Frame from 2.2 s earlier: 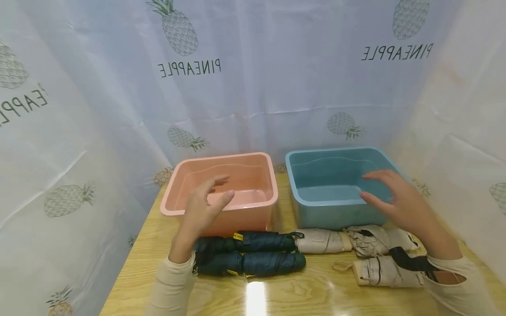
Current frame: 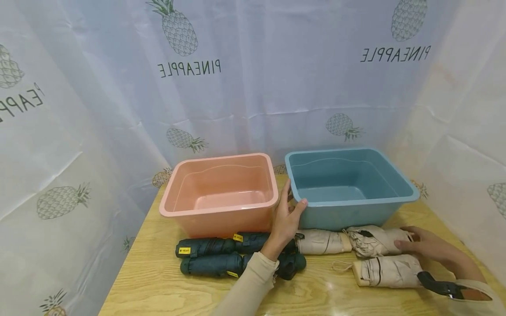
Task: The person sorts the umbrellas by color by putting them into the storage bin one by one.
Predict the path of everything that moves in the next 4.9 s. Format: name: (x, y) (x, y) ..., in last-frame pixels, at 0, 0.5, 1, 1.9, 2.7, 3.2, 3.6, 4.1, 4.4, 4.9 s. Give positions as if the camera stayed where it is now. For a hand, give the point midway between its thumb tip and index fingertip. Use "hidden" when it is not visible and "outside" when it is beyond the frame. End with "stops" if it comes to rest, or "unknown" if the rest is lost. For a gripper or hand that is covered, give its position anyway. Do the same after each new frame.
beige folded umbrella: (382, 241) (384, 243) (386, 243) (386, 242) (381, 236) (379, 216) (361, 195) (341, 170) (328, 170) (317, 174)
right hand: (404, 236) (412, 237) (411, 235) (406, 230) (404, 223) (409, 197) unknown

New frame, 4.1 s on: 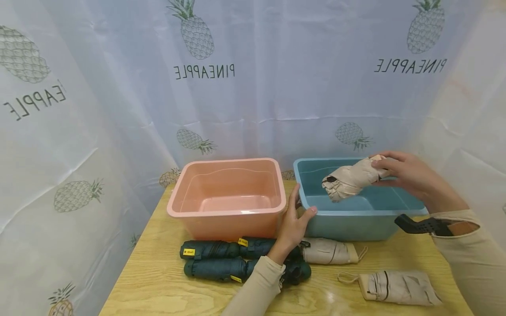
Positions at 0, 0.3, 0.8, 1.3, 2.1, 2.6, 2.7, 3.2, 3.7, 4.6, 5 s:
beige folded umbrella: (353, 178) (340, 178) (327, 181) (321, 190) (325, 191) (328, 193) (328, 193) (329, 195) (328, 200) stops
right hand: (374, 160) (355, 158) (339, 165) (332, 176) (340, 178) (342, 178) (343, 177) (341, 179) (343, 171) (359, 198) (362, 234)

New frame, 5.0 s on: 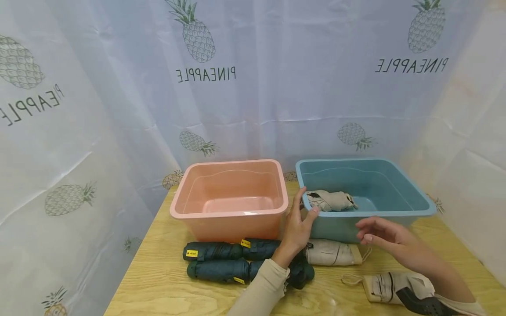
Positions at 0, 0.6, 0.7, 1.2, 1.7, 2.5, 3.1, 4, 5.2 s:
beige folded umbrella: (334, 254) (334, 254) (334, 254) (334, 254) (333, 253) (334, 255) (333, 251) (334, 253) (353, 248)
right hand: (366, 234) (359, 249) (358, 252) (356, 251) (354, 256) (355, 255) (356, 245) (354, 248) (377, 240)

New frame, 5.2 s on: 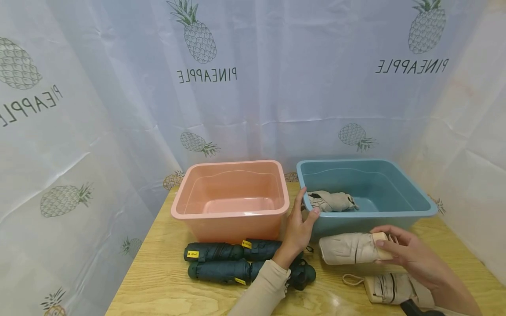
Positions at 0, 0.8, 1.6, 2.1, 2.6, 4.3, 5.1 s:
beige folded umbrella: (355, 248) (365, 239) (353, 185) (341, 177) (326, 179) (331, 187) (336, 193)
right hand: (378, 240) (395, 226) (377, 171) (355, 161) (336, 162) (346, 174) (348, 167)

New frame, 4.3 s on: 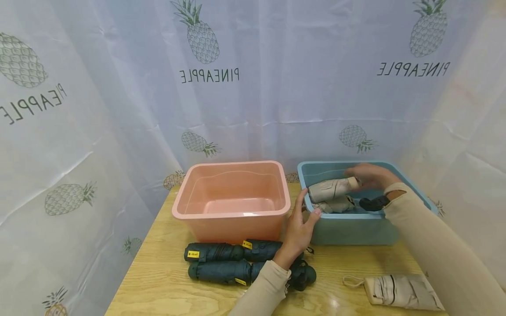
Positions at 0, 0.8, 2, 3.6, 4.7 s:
right hand: (348, 176) (349, 169) (415, 202) (430, 282) unknown

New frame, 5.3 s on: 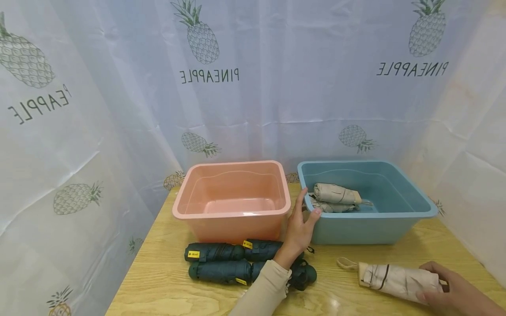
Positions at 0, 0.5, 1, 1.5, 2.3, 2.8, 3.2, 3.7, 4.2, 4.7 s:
beige folded umbrella: (401, 282) (400, 274) (400, 267) (399, 263) (395, 251) (393, 236) (393, 218) (382, 190) (356, 173) (334, 172)
right hand: (423, 280) (428, 269) (427, 260) (425, 256) (427, 241) (429, 226) (428, 208) (412, 182) (378, 159) (349, 157)

